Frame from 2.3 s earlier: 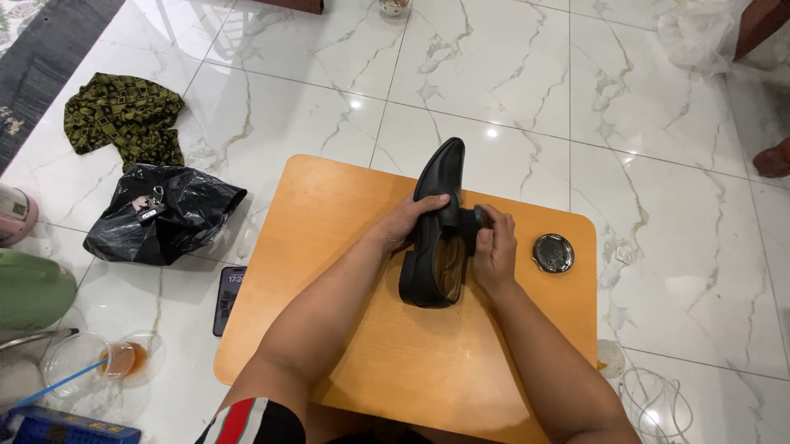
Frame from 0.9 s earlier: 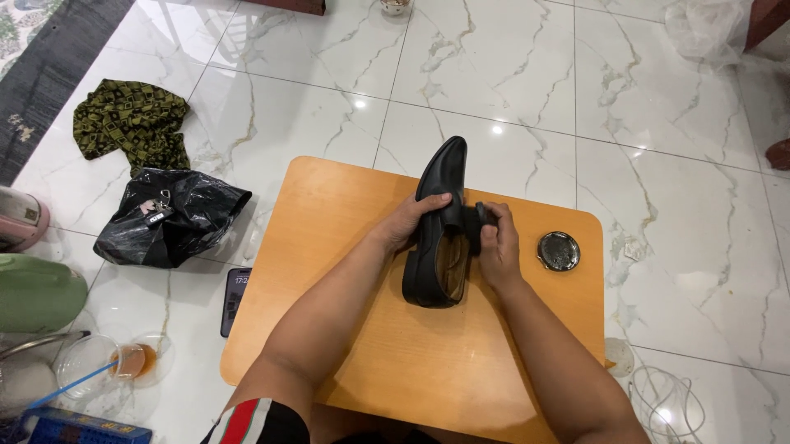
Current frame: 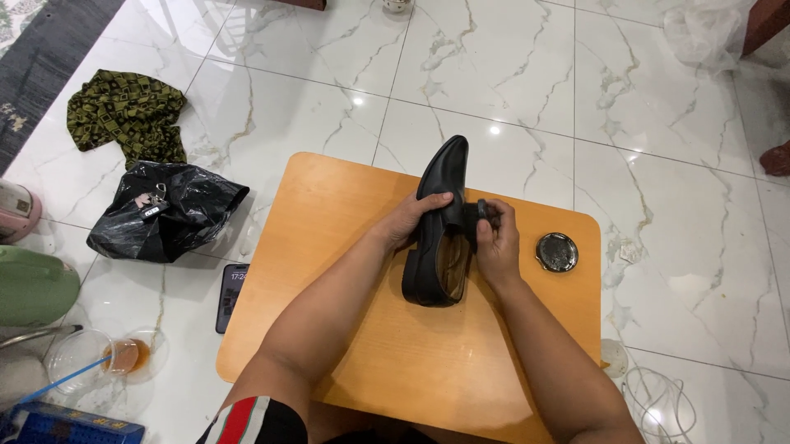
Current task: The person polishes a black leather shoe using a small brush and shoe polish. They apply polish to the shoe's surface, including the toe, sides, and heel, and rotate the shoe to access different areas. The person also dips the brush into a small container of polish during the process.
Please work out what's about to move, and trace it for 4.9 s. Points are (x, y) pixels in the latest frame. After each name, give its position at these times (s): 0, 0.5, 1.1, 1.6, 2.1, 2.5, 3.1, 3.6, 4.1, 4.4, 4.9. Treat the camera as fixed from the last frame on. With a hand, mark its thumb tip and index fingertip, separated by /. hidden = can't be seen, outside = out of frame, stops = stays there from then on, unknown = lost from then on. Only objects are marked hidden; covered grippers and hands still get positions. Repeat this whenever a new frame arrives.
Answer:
black leather shoe: (438, 222) (437, 221) (437, 221) (446, 243) (449, 238) (446, 233) (442, 233) (432, 241) (432, 244) (438, 243) (424, 238)
small black shoe brush: (475, 221) (476, 225) (477, 233) (481, 227) (483, 219) (485, 218) (483, 221) (483, 216) (485, 211) (486, 196) (483, 199)
left hand: (455, 198)/(456, 186) (457, 197)/(459, 189) (456, 196)/(457, 189) (476, 227)/(462, 192) (466, 235)/(466, 176) (457, 232)/(460, 192) (453, 229)/(457, 179) (455, 200)/(459, 191) (456, 216)/(461, 207) (462, 208)/(459, 206) (444, 204)/(447, 184)
right hand: (487, 222)/(487, 203) (489, 226)/(484, 205) (485, 240)/(484, 210) (500, 223)/(487, 204) (500, 214)/(485, 201) (504, 216)/(488, 200) (497, 219)/(489, 198) (500, 210)/(493, 196) (506, 203)/(492, 196) (512, 187)/(499, 179) (490, 194)/(488, 184)

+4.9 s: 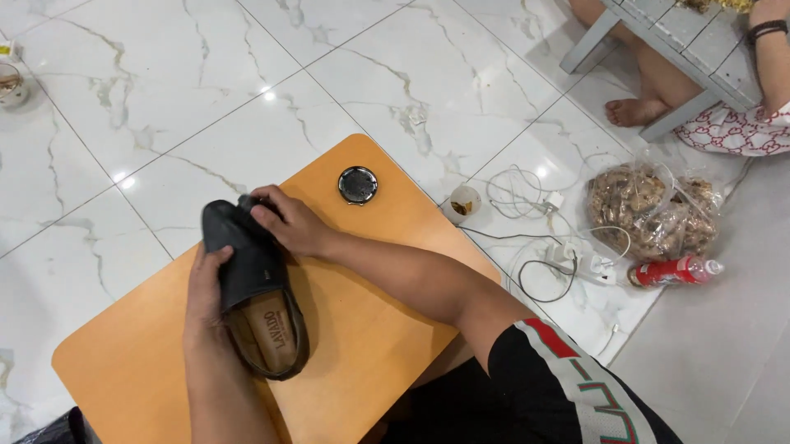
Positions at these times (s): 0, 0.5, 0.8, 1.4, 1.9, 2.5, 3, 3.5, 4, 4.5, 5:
black leather shoe: (254, 286) (254, 283) (227, 269) (170, 276) (162, 280) (134, 289) (157, 259) (166, 252) (172, 248) (171, 239) (213, 227)
small black shoe brush: (258, 212) (245, 223) (245, 243) (248, 255) (239, 257) (247, 257) (266, 211) (271, 203) (270, 204) (268, 205) (251, 289)
left hand: (234, 248)/(223, 227) (223, 250)/(214, 234) (182, 245)/(172, 234) (106, 278)/(99, 276) (101, 280)/(84, 277) (68, 302)/(30, 323) (104, 280)/(111, 254) (136, 270)/(140, 246) (127, 267)/(148, 242) (100, 285)/(142, 232) (135, 281)/(154, 235)
right hand: (256, 205)/(250, 195) (248, 213)/(239, 203) (247, 228)/(237, 224) (248, 240)/(231, 237) (240, 237)/(229, 250) (246, 243)/(235, 242) (278, 191)/(263, 195) (280, 182)/(270, 183) (278, 180)/(267, 181) (271, 191)/(268, 178) (248, 298)/(215, 273)

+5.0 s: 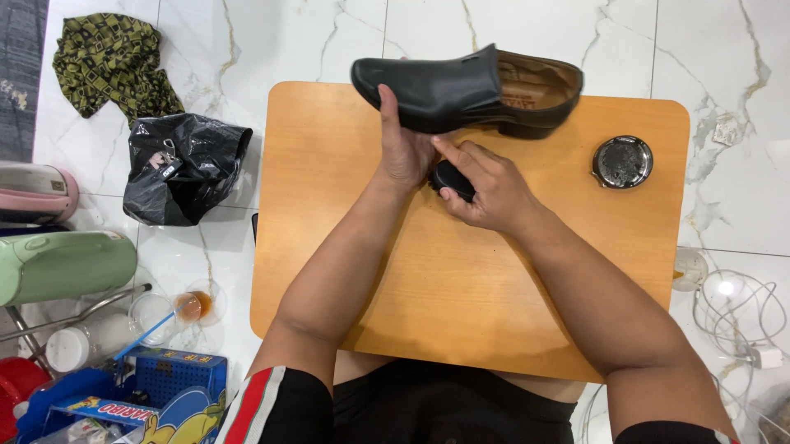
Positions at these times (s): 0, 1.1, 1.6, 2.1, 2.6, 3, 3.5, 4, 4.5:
black leather shoe: (469, 92) (475, 99) (481, 100) (449, 98) (453, 78) (461, 78) (447, 80) (459, 79) (466, 77)
small black shoe brush: (452, 181) (449, 188) (446, 184) (458, 181) (570, 96) (529, 99) (556, 89) (558, 89) (523, 105)
left hand: (378, 88)/(418, 55) (366, 87)/(428, 62) (372, 89)/(431, 61) (343, 97)/(397, 64) (387, 87)/(403, 72) (413, 85)/(401, 67) (371, 79)/(373, 67) (408, 87)/(400, 71) (420, 91)/(400, 63)
right hand: (442, 186)/(439, 140) (439, 200)/(439, 170) (441, 199)/(436, 162) (445, 187)/(442, 150) (569, 96)/(610, 73) (504, 108)/(555, 58) (532, 97)/(592, 56) (533, 99)/(581, 57) (505, 118)/(549, 69)

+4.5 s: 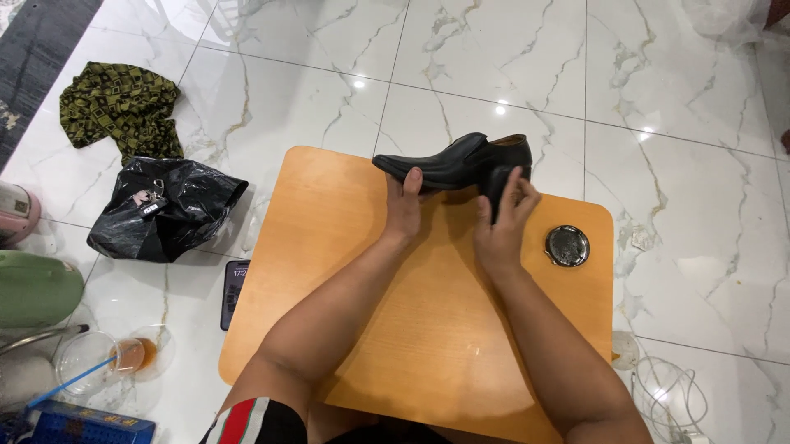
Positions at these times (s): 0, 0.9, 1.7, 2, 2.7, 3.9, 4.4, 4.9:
small black shoe brush: (497, 190) (495, 190) (501, 185) (488, 189) (483, 194) (477, 200) (498, 184) (477, 196)
left hand: (423, 167)/(404, 147) (423, 171)/(406, 155) (434, 176)/(412, 160) (428, 170)/(415, 159) (437, 166)/(421, 163) (420, 157)/(409, 164) (411, 173)/(412, 182) (437, 174)/(425, 173)
right hand: (483, 198)/(518, 167) (479, 199)/(513, 168) (489, 194)/(522, 162) (477, 198)/(508, 164) (466, 209)/(511, 165) (468, 220)/(476, 179) (477, 210)/(510, 169) (467, 215)/(481, 171)

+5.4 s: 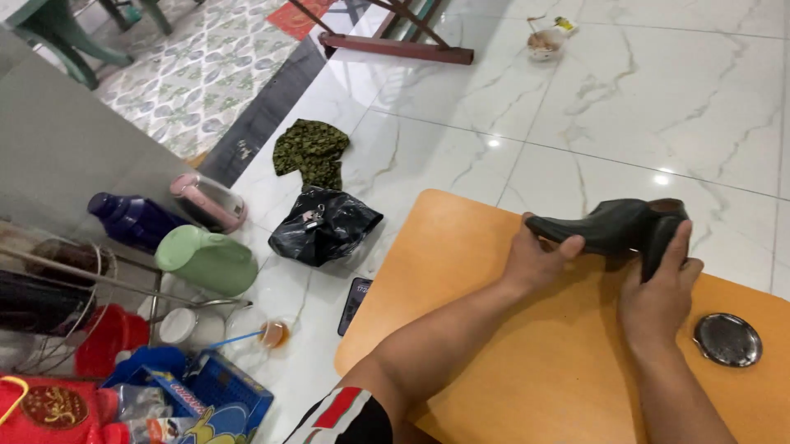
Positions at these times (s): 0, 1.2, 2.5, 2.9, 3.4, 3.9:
black leather shoe: (611, 229) (603, 220) (578, 216) (571, 213) (563, 215) (563, 216)
small black shoe brush: (660, 245) (588, 260) (622, 243) (656, 244) (675, 252) (676, 250)
left hand: (580, 242)/(550, 229) (561, 217)/(536, 208) (532, 217)/(525, 217) (511, 216)/(526, 232) (488, 216)/(523, 220) (488, 217)/(512, 212)
right hand: (642, 263)/(687, 223) (589, 280)/(594, 238) (612, 273)/(639, 224) (640, 269)/(690, 228) (652, 267)/(719, 233) (649, 260)/(694, 228)

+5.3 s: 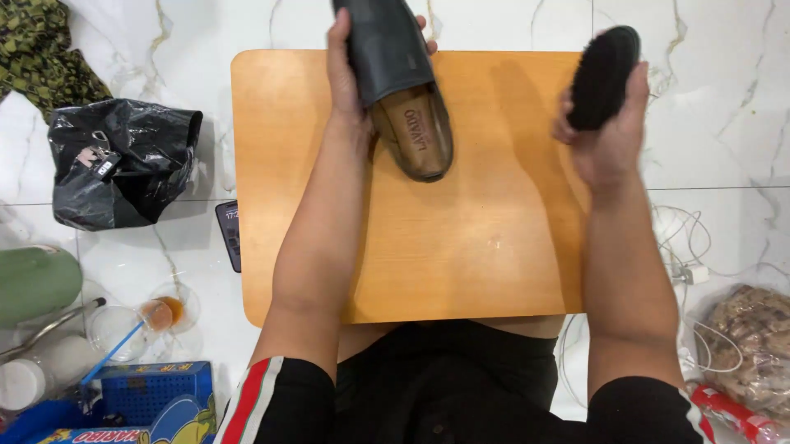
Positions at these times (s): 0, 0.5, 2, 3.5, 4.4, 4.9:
black leather shoe: (395, 80) (414, 76) (422, 87) (445, 119) (436, 120) (435, 122)
small black shoe brush: (604, 78) (604, 112) (641, 86) (487, 88) (468, 139) (482, 85)
left hand: (346, 13)/(405, 11) (373, 11)/(423, 31) (380, 17)/(428, 34) (428, 60)/(461, 81) (433, 60)/(476, 75) (424, 63)/(458, 70)
right hand: (643, 65)/(578, 84) (590, 119)/(610, 86) (642, 100)/(650, 79) (515, 91)/(486, 57) (463, 168)/(463, 110) (470, 110)/(489, 55)

